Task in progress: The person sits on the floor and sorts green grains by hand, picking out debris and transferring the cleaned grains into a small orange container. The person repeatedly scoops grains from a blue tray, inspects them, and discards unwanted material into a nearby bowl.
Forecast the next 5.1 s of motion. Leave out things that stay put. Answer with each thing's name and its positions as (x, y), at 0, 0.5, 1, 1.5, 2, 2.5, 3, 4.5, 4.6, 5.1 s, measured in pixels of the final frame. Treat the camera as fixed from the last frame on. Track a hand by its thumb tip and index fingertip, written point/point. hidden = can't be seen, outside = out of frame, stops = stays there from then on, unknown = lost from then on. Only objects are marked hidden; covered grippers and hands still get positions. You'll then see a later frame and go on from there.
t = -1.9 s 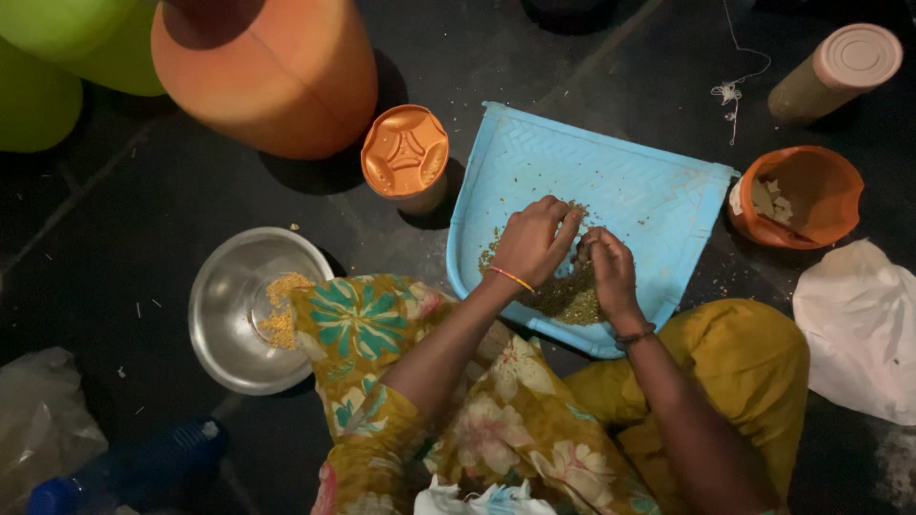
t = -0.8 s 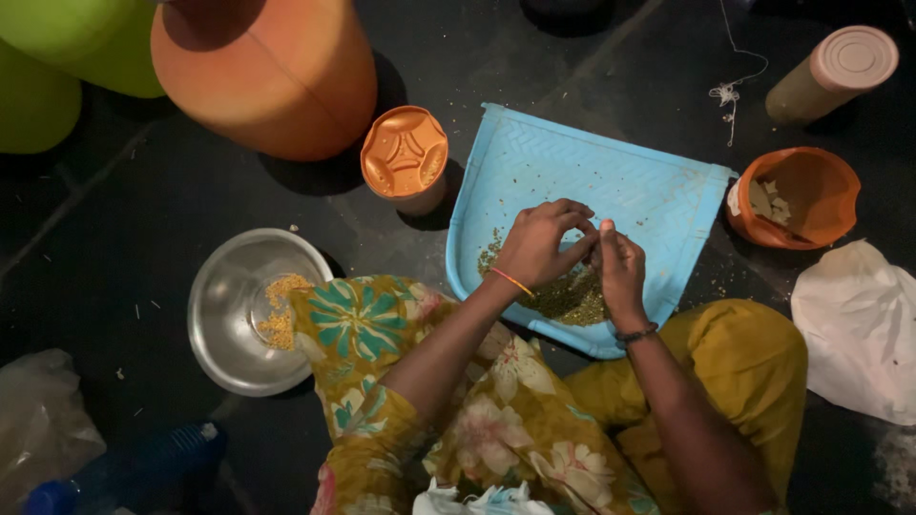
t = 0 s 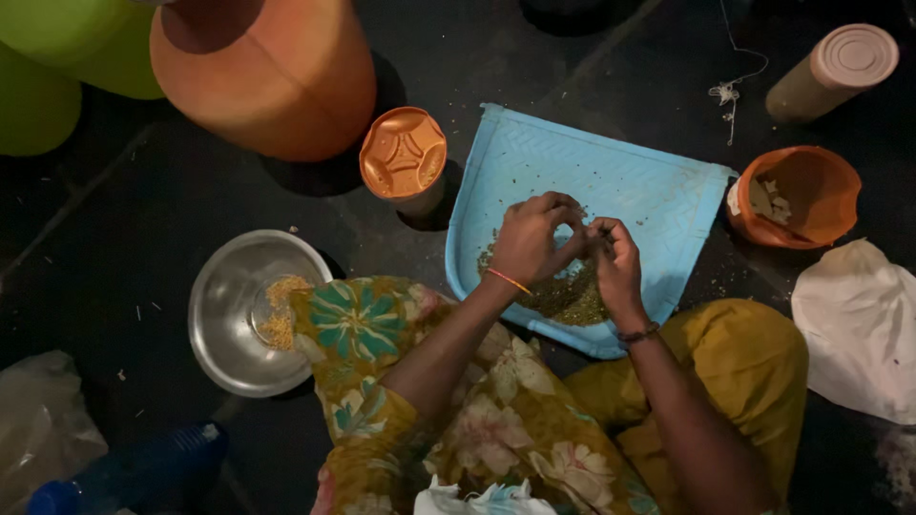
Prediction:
green grains: (571, 298) (570, 297) (571, 297) (572, 298) (571, 298) (572, 297) (572, 297) (571, 298) (568, 297) (531, 282)
left hand: (584, 235)/(575, 229) (577, 236)/(574, 224) (582, 241)/(574, 229) (578, 241)/(576, 231) (583, 240)/(574, 232) (590, 245)/(579, 232) (587, 239)/(583, 225) (571, 212)/(570, 206) (549, 191)/(559, 194) (497, 158)/(513, 170)
right hand: (593, 233)/(587, 233) (589, 234)/(589, 235) (593, 233)/(592, 235) (596, 231)/(594, 233) (589, 241)/(587, 240) (595, 234)/(591, 235) (612, 227)/(599, 244) (599, 228)/(589, 234) (591, 233)/(595, 220) (528, 278)/(540, 235)

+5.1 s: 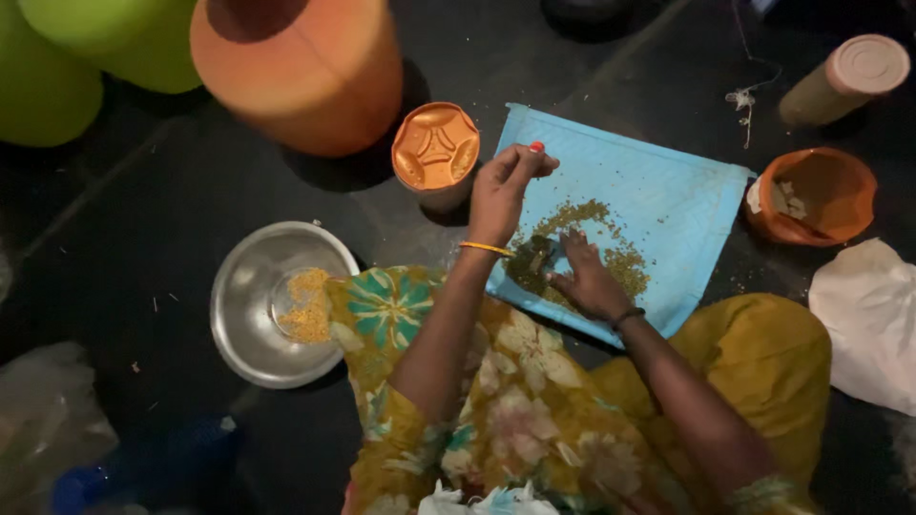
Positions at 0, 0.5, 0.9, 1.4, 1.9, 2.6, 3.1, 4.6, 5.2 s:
green grains: (551, 279) (613, 276) (571, 287) (612, 267) (606, 269) (596, 279) (593, 286) (620, 267) (587, 278)
left hand: (533, 150)/(547, 164) (554, 165)/(568, 181) (560, 177)/(578, 188) (594, 210)/(596, 199) (607, 222)/(604, 210) (604, 237)/(608, 223) (610, 234)/(605, 221) (611, 215)/(604, 211) (560, 170)/(551, 162)
right hand: (548, 275)/(561, 232) (529, 284)/(528, 276) (585, 256)/(581, 249) (695, 188)/(643, 182) (657, 202)/(612, 200) (635, 218)/(600, 221) (628, 220)/(600, 220) (704, 197)/(676, 203) (624, 217)/(607, 216)

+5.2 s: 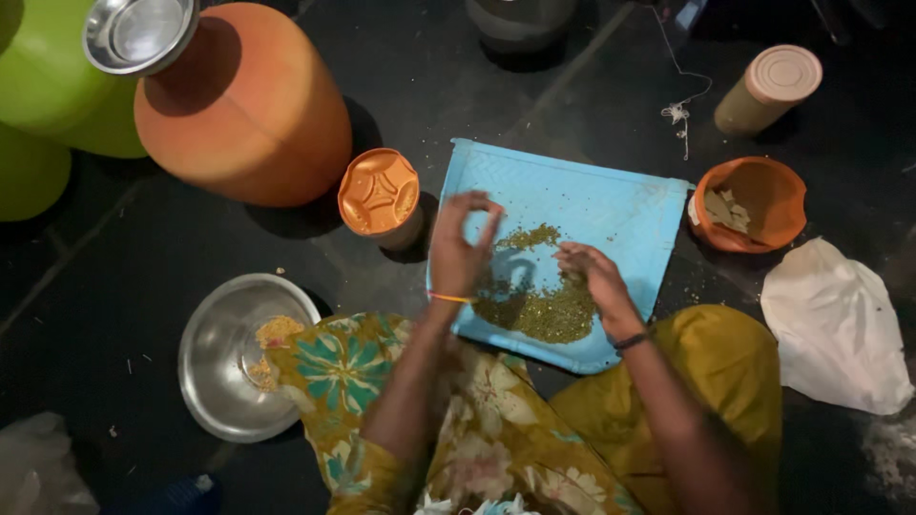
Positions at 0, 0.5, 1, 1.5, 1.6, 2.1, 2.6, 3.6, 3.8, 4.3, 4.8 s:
green grains: (547, 310) (533, 311) (522, 310) (570, 291) (572, 290) (573, 292) (549, 309) (540, 315) (573, 296) (578, 296) (552, 310)
left hand: (496, 217)/(487, 209) (369, 183)/(360, 182) (438, 202)/(432, 197) (478, 217)/(478, 210) (477, 216)/(478, 211) (485, 220)/(484, 213) (510, 232)/(511, 222) (503, 221)/(504, 212) (504, 221)/(504, 212) (505, 224)/(506, 216) (510, 228)/(510, 220)
right hand: (574, 248)/(561, 247) (550, 276)/(552, 264) (532, 293)/(529, 275) (518, 332)/(505, 327) (529, 333)/(523, 330) (520, 325)/(517, 321) (597, 231)/(548, 231) (528, 270)/(554, 230) (512, 261)/(503, 248) (511, 305)/(506, 296) (576, 257)/(560, 251)

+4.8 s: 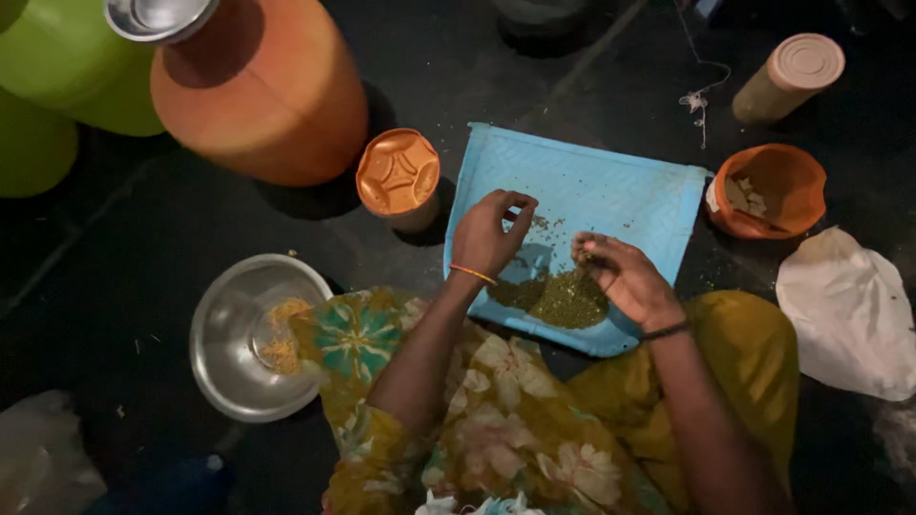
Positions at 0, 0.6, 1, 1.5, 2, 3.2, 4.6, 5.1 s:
left hand: (532, 211)/(532, 204) (561, 228)/(564, 219) (578, 254)/(575, 241) (574, 262)/(574, 248) (571, 258)/(572, 240) (570, 247)/(561, 234) (571, 256)/(570, 242) (576, 251)/(570, 227)
right hand: (595, 243)/(579, 237) (647, 209)/(588, 207) (640, 210)/(577, 213) (632, 218)/(571, 224) (622, 219)/(559, 226) (637, 213)/(571, 215) (630, 221)/(564, 222) (616, 220)/(571, 217)

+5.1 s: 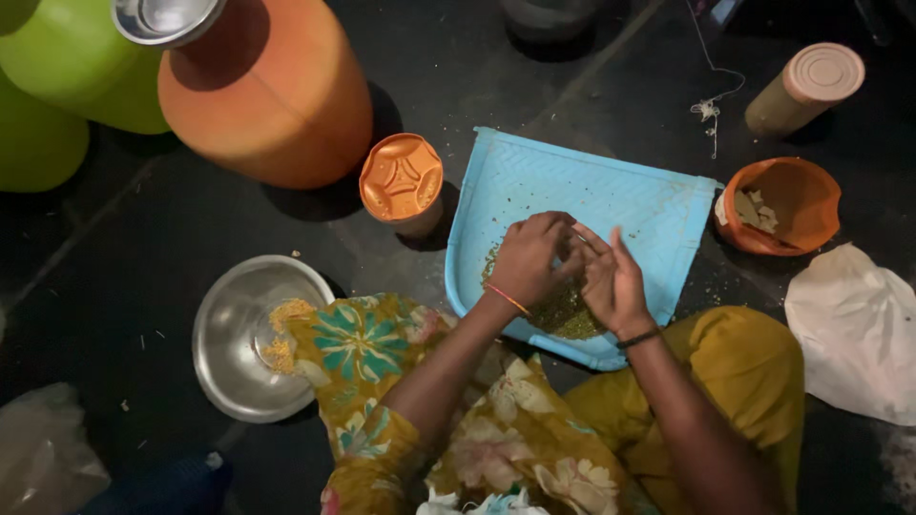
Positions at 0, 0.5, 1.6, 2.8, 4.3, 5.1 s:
left hand: (577, 259)/(571, 234) (535, 216)/(526, 203) (544, 225)/(543, 209) (570, 267)/(566, 255) (570, 243)/(565, 236) (577, 267)/(577, 247)
right hand: (618, 228)/(573, 223) (577, 263)/(570, 225) (629, 227)/(583, 218) (610, 235)/(558, 231) (640, 225)/(575, 218) (633, 228)/(575, 226)

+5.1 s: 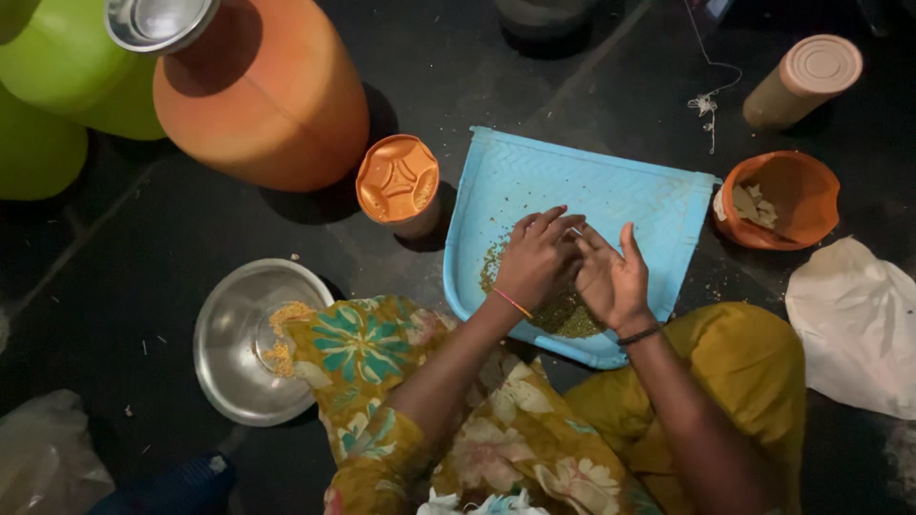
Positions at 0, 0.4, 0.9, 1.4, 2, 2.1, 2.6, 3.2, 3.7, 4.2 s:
left hand: (577, 263)/(576, 243) (572, 263)/(572, 245) (574, 255)/(567, 234) (435, 168)/(429, 166) (346, 161)/(365, 158) (352, 161)/(373, 157) (375, 162)/(387, 170) (382, 159)/(384, 160) (385, 162)/(381, 160) (387, 172)/(384, 161)
right hand: (631, 223)/(574, 222) (616, 227)/(558, 228) (611, 232)/(567, 227) (568, 262)/(564, 236) (597, 240)/(571, 242) (597, 242)/(571, 244) (578, 271)/(570, 245) (577, 248)/(558, 257) (578, 254)/(561, 254) (576, 263)/(566, 250)

